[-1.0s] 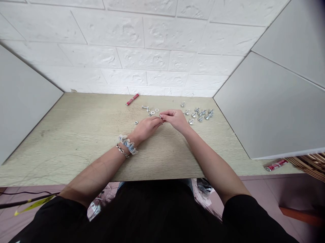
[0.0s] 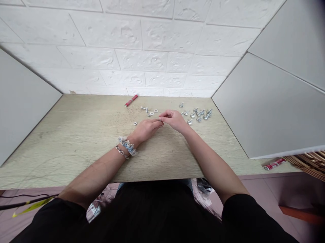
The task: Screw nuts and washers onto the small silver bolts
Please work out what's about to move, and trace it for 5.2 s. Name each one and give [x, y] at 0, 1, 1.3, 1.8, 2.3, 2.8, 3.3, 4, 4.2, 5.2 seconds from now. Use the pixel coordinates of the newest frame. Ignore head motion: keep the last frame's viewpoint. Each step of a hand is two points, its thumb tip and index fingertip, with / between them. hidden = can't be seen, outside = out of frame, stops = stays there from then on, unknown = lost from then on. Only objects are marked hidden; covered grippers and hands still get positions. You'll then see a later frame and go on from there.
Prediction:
right hand: [159, 119]/[158, 118] [159, 120]/[158, 120] [160, 120]/[158, 119] [159, 120]/[158, 119] [157, 116]/[161, 122] [160, 120]/[163, 123] [162, 120]/[158, 121] [159, 119]/[157, 122] [159, 120]/[159, 124] [160, 119]/[158, 119]

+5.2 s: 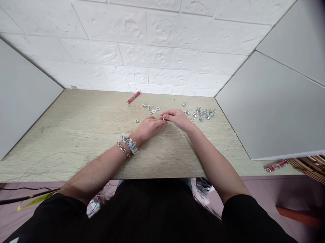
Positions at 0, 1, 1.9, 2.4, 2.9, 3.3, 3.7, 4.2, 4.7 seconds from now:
right hand: [162, 117]/[160, 117] [163, 118]/[161, 116] [162, 115]/[162, 117] [161, 114]/[158, 119] [163, 113]/[161, 115] [163, 109]/[157, 117] [163, 116]/[163, 118] [162, 113]/[159, 114] [157, 118]/[154, 119]

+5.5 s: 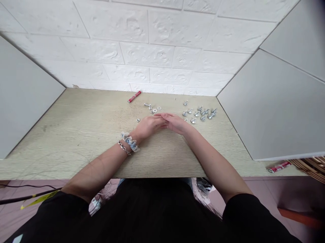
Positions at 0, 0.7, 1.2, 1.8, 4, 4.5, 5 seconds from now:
small silver bolt with nut and washer: hidden hidden [162, 113] [165, 119] [161, 116] [162, 115] [164, 113]
right hand: [158, 114]/[154, 116] [157, 117]/[153, 117] [162, 111]/[161, 109] [162, 115]/[164, 120] [161, 115]/[158, 114] [161, 115]/[159, 114] unknown

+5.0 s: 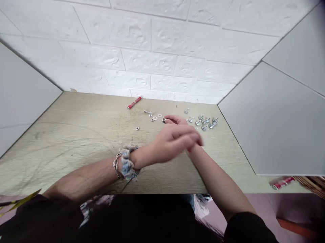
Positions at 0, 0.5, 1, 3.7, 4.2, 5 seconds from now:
left hand: [200, 133]/[198, 145] [165, 111]/[167, 125] [167, 115]/[165, 127] [163, 114]/[166, 122] [162, 116]/[166, 123] [163, 116]/[163, 127]

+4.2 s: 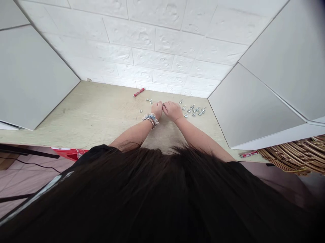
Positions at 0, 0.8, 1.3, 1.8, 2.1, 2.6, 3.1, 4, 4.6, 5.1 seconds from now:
small silver bolt with nut and washer: [162, 105] [162, 110] [164, 109] [163, 108] [164, 108] [166, 106] [169, 106] [168, 108] stops
left hand: [160, 102]/[163, 107] [161, 102]/[161, 110] [163, 104]/[162, 111] [163, 103]/[160, 112] [163, 101]/[160, 112] [165, 105]/[163, 111] stops
right hand: [163, 106]/[164, 107] [163, 110]/[160, 108] [164, 111]/[162, 109] [163, 108]/[163, 111] [162, 110]/[162, 108] [166, 106]/[165, 108] [173, 102]/[171, 108] [166, 109]/[168, 111] stops

